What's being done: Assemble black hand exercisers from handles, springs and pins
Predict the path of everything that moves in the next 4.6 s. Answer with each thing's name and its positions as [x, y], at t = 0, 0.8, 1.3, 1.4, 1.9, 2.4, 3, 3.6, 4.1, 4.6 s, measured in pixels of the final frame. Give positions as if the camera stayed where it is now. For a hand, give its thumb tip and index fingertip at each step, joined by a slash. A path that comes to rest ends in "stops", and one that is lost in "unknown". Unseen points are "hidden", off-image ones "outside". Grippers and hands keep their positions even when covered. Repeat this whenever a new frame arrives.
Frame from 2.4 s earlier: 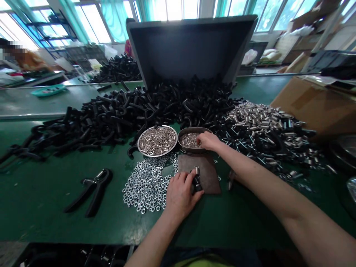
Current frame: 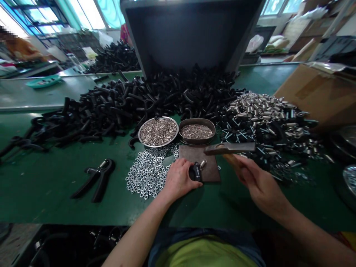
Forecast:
black handle with metal spring: [196, 172] [193, 168] [212, 178] [210, 181] [210, 183] [209, 182] [211, 182] [213, 188] [203, 189] [207, 197]
black hooked handle: hidden hidden hidden hidden [132, 130] [167, 172] [191, 179] [194, 175] [186, 178] [188, 185]
wooden-handled hammer: [236, 162] [242, 168] [246, 171] stops
left hand: [200, 185]/[194, 167] [203, 177]/[190, 163] [157, 140]/[157, 134] [141, 128]/[140, 123] [132, 129]/[133, 123] [164, 149]/[169, 145] [191, 175]/[199, 177] [219, 187]/[205, 173] [207, 184]/[192, 162] [207, 197]/[189, 166]
right hand: [237, 170]/[227, 161] [240, 172]/[238, 162] [206, 165]/[205, 166] [207, 167]/[206, 168] [207, 167]/[206, 169] [209, 167]/[207, 168] [213, 168]/[209, 168] [219, 173]/[213, 176] [213, 177]/[208, 175] [197, 176]/[200, 182]

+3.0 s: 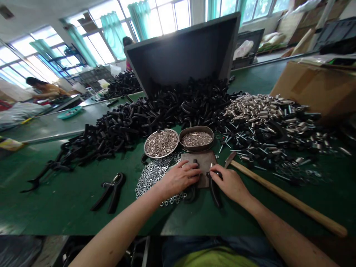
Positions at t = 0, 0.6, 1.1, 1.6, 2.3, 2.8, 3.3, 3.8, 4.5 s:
black handle with metal spring: [214, 187] [211, 192] [203, 194] [208, 201] [202, 188] stops
black hooked handle: [193, 185] [193, 181] [187, 184] [189, 191] [187, 185] [187, 185] [187, 185] [188, 186] [191, 178]
wooden-handled hammer: [253, 176] [253, 176] [253, 176] [253, 176] [253, 176] [253, 176] [253, 176] [253, 176] [240, 164]
left hand: [191, 181]/[199, 182] [214, 189]/[203, 177] [204, 187]/[191, 168] [206, 201]/[188, 172] [169, 153]/[169, 149] [163, 148]/[163, 148] [162, 147]/[164, 144] [188, 169]/[188, 170] [195, 177]/[196, 179]
right hand: [212, 172]/[209, 173] [213, 176]/[208, 179] [208, 181]/[204, 179] [195, 181]/[199, 187] [186, 151]/[187, 153] [167, 139]/[167, 139] [196, 156]/[193, 157] [197, 164]/[194, 166] [238, 167]/[233, 159]

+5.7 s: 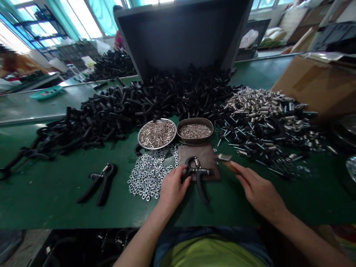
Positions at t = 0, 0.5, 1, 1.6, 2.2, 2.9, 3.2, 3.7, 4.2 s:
black handle with metal spring: [201, 182] [183, 172] [186, 169] [186, 169] [186, 169] [188, 177] [189, 178] [188, 179] [192, 180]
black hooked handle: [185, 173] [198, 169] [204, 175] [204, 175] [204, 175] [204, 177] [205, 175] [206, 175] [208, 174]
wooden-handled hammer: [236, 170] [238, 165] [229, 163] [229, 163] hidden hidden hidden [247, 172] [229, 154]
left hand: [188, 178]/[188, 170] [201, 177]/[199, 167] [186, 158]/[186, 152] [194, 135]/[193, 135] [188, 134]/[183, 135] [200, 164]/[195, 163] stops
right hand: [237, 177]/[230, 163] [231, 159]/[227, 155] [197, 135]/[196, 134] [201, 143]/[199, 143] [198, 151]/[197, 153] [197, 151]/[195, 152] [197, 152]/[195, 151] [249, 178]/[252, 173] [236, 159]/[227, 152]

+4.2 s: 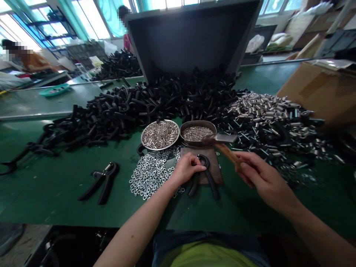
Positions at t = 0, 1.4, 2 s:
wooden-handled hammer: [234, 159] [240, 168] [237, 167]
right hand: [240, 164]/[231, 156] [245, 172]/[237, 167] [243, 172]/[235, 167]

